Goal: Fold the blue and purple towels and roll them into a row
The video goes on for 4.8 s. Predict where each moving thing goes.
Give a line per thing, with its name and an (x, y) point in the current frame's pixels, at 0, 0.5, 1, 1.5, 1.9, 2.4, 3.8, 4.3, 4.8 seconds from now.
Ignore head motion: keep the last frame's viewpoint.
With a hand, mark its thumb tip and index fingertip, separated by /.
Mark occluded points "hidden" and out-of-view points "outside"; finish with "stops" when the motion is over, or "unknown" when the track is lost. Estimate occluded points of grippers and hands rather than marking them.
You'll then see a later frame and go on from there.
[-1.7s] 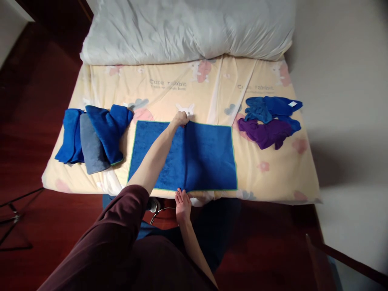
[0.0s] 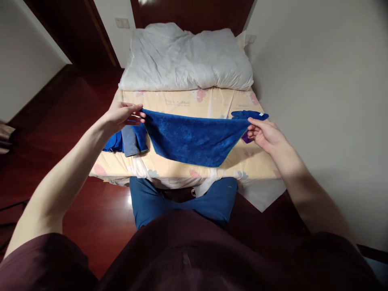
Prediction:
blue towel with green trim: (193, 139) (191, 106) (183, 146) (182, 146) (182, 148) (183, 147) stops
left hand: (143, 107)/(141, 111) (146, 93)/(143, 100) (159, 159)/(156, 162) unknown
right hand: (246, 117)/(251, 124) (235, 105)/(237, 114) (206, 161)/(208, 165) (205, 154)/(209, 159) (202, 135)/(205, 140) (206, 133)/(207, 137) (207, 160)/(208, 159) (182, 151)/(184, 145) (199, 152)/(204, 147)

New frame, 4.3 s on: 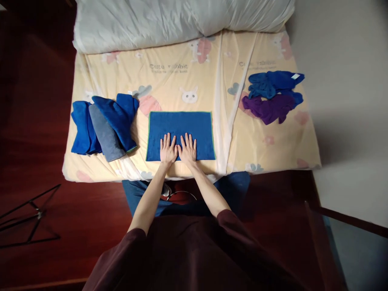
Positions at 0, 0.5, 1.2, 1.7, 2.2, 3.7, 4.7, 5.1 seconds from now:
blue towel with green trim: (181, 135) (181, 135) (181, 135) (181, 135) (181, 135) (180, 147) stops
left hand: (177, 146)/(175, 136) (163, 148)/(155, 138) (160, 119)/(154, 111) (158, 152)/(153, 141) (157, 154)/(152, 143) (146, 171)/(150, 166) (146, 167)/(148, 168) (146, 165)/(147, 168)
right hand: (179, 146)/(181, 136) (201, 146)/(207, 137) (202, 120)/(206, 111) (204, 148)/(208, 137) (204, 150)/(206, 139) (217, 169)/(211, 162) (216, 163)/(213, 164) (215, 161)/(215, 162)

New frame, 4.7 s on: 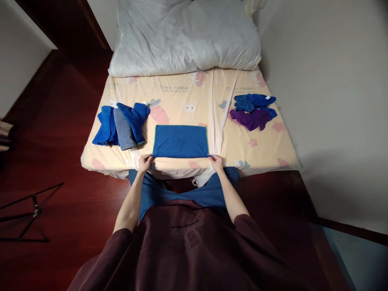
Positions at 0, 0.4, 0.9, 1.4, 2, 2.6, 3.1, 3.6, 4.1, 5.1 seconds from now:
blue towel with green trim: (181, 141) (181, 144) (181, 144) (181, 143) (180, 143) (180, 149) (181, 150) (180, 147) stops
left hand: (152, 156)/(153, 158) (152, 155)/(152, 158) (152, 154)/(152, 156) (157, 160)/(156, 153) (155, 158)/(161, 152) (153, 166)/(159, 159) (151, 162)/(153, 160) (151, 153)/(150, 158) (151, 153)/(150, 158) (153, 159)/(159, 152)
right hand: (210, 157)/(208, 158) (209, 155)/(209, 157) (209, 153)/(210, 156) (207, 159)/(207, 152) (208, 158)/(202, 152) (209, 163)/(204, 159) (211, 162)/(207, 158) (209, 152)/(210, 158) (208, 152)/(210, 158) (209, 156)/(203, 152)

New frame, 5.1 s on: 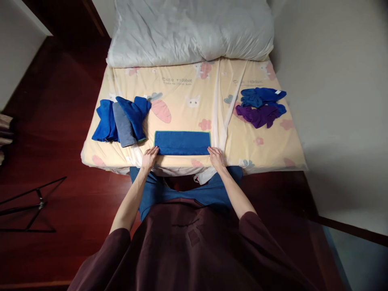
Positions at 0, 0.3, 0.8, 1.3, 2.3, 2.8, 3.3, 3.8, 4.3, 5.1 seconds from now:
blue towel with green trim: (182, 143) (182, 151) (182, 149) (182, 149) (182, 154) (182, 151) (182, 148) (182, 148) (184, 148) (166, 125)
left hand: (154, 156)/(160, 149) (152, 163)/(157, 156) (152, 151)/(152, 153) (153, 154)/(152, 152) (154, 164)/(160, 155) (154, 153)/(153, 149) (153, 146)/(151, 146) (153, 146)/(151, 145) (162, 153)/(164, 145) (154, 149)/(149, 141)
right hand: (212, 155)/(206, 150) (213, 161)/(208, 156) (212, 151)/(212, 154) (210, 150)/(212, 150) (211, 161)/(204, 155) (210, 150)/(211, 150) (209, 144)/(211, 146) (211, 145)/(214, 145) (207, 146)/(207, 151) (165, 108)/(172, 104)

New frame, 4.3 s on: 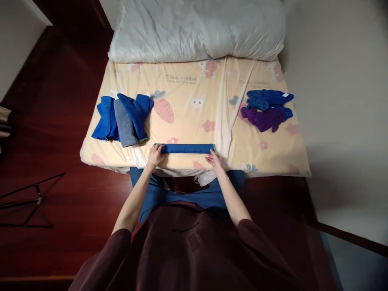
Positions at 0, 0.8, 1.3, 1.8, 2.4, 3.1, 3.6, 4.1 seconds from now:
blue towel with green trim: (186, 149) (169, 125) (141, 133) (135, 135) (131, 129) (125, 133) stops
purple towel: (263, 119) (263, 119) (263, 119) (263, 119) (263, 119) (263, 119) (263, 119) (261, 108)
left hand: (163, 154)/(166, 146) (156, 150)/(150, 141) (149, 154)/(142, 150) (138, 151)/(135, 149) (131, 147)/(126, 145) (174, 180)/(173, 183) (193, 161)/(194, 162) (181, 171)/(180, 173)
right hand: (210, 149)/(210, 153) (170, 110)/(177, 105) (100, 133)/(106, 120) (90, 138)/(90, 126) (90, 120)/(90, 105) (208, 178)/(208, 180) (253, 128)/(261, 123) (274, 115)/(275, 110)

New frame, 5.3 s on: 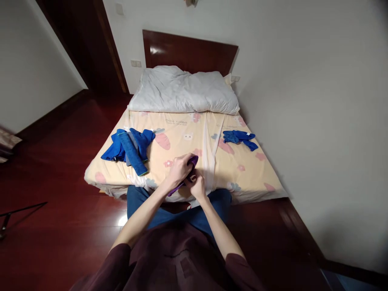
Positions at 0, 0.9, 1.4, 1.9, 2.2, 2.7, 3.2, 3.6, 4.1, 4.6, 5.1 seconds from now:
purple towel: (189, 172) (219, 194) (196, 171) (199, 175) (212, 171) (211, 172) (208, 132) (204, 140) (197, 160) (197, 162) (197, 158)
left hand: (188, 162)/(195, 159) (171, 175)/(168, 177) (167, 141)/(161, 142) unknown
right hand: (184, 179)/(188, 176) (254, 169)/(249, 172) (244, 200)/(244, 201) (255, 188)/(255, 191) (271, 176)/(269, 177) (282, 179)/(279, 178) (273, 132)/(273, 131) (253, 155)/(252, 155) (241, 182)/(239, 183) (241, 186)/(239, 186) (193, 154)/(193, 150)

